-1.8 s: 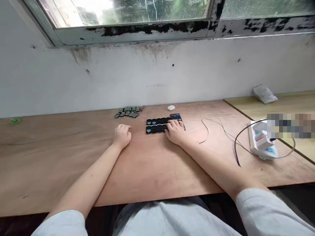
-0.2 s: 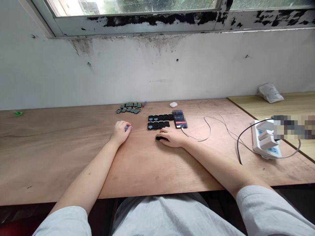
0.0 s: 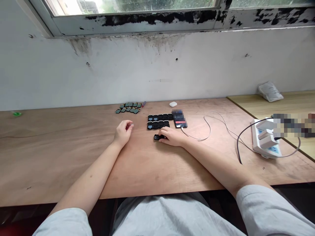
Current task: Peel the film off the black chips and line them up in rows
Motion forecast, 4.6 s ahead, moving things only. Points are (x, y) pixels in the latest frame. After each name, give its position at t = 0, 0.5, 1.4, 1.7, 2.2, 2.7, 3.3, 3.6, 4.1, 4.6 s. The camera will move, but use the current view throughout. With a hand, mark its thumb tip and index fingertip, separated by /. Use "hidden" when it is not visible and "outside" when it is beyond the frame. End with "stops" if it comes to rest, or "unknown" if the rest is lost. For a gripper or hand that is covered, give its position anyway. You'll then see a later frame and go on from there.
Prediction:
black chip: (158, 138) (157, 137) (159, 137) (158, 137) (160, 137) (158, 136) (140, 124) (146, 126) (151, 125) (151, 126)
small blue film piece: hidden hidden (158, 137) (157, 137) (157, 137) (157, 137) (154, 132) (153, 130) (151, 127) (151, 127)
left hand: (132, 125)/(132, 123) (154, 135)/(153, 136) (155, 141)/(160, 137) (155, 140)/(159, 137) (156, 141)/(159, 139) (155, 140)/(159, 140) (141, 128)/(142, 127) (146, 131)/(147, 128) (149, 135)/(151, 128) (132, 127)/(132, 122)
right hand: (160, 140)/(159, 137) (159, 140)/(159, 138) (158, 141)/(160, 137) (158, 141)/(160, 137) (159, 141)/(159, 137) (159, 140)/(160, 137) (162, 135)/(159, 133) (162, 135)/(159, 135) (164, 131)/(162, 131) (165, 126)/(168, 121)

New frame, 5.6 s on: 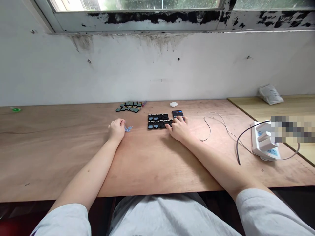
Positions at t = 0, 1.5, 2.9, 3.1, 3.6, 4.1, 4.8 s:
black chip: hidden (158, 138) (145, 117) (147, 117) (150, 118) stops
black chip: hidden (173, 123) hidden hidden hidden hidden (155, 137)
left hand: (124, 122)/(125, 123) (154, 142)/(156, 142) (145, 119)/(145, 120) (149, 119)/(148, 121) (142, 119)/(144, 117) (129, 128)/(130, 128) (149, 133)/(151, 128)
right hand: (166, 125)/(168, 126) (160, 141)/(159, 139) (166, 127)/(166, 128) (169, 125)/(169, 125) (168, 125)/(171, 125) (165, 127)/(167, 128) (160, 139)/(156, 138)

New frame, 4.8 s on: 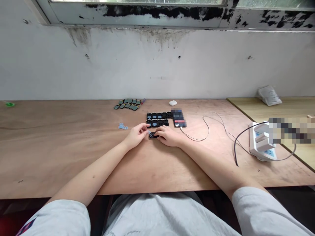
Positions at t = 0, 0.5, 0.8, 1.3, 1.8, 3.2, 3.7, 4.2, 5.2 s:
black chip: (153, 135) (155, 135) (154, 135) (154, 135) (154, 135) (147, 123) stops
black chip: (169, 115) (169, 115) (169, 115) (169, 115) (169, 115) (169, 115) (169, 115) (165, 121) (155, 137)
small blue film piece: (148, 132) (151, 134) (152, 135) (152, 135) (152, 135) (147, 125) stops
left hand: (148, 131)/(149, 127) (152, 136)/(154, 137) (150, 139)/(153, 136) (150, 138)/(153, 135) (151, 139)/(155, 137) (146, 130)/(147, 125) (132, 125)/(133, 120) (125, 127)/(127, 126) (151, 137)/(152, 138)
right hand: (159, 137)/(154, 136) (158, 138)/(155, 134) (159, 137)/(155, 135) (158, 137)/(155, 135) (159, 137)/(155, 135) (164, 123)/(166, 123) (162, 123)/(165, 119) (164, 125)/(168, 125) (158, 139)/(154, 135)

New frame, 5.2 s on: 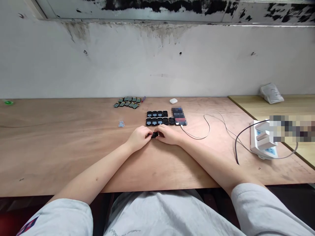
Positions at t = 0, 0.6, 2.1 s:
black chip: (155, 135) (155, 135) (145, 113)
left hand: (151, 135)/(153, 136) (151, 138)/(155, 135) (150, 115)/(146, 117)
right hand: (158, 137)/(154, 133) (157, 138)/(154, 131) (165, 123)/(169, 125)

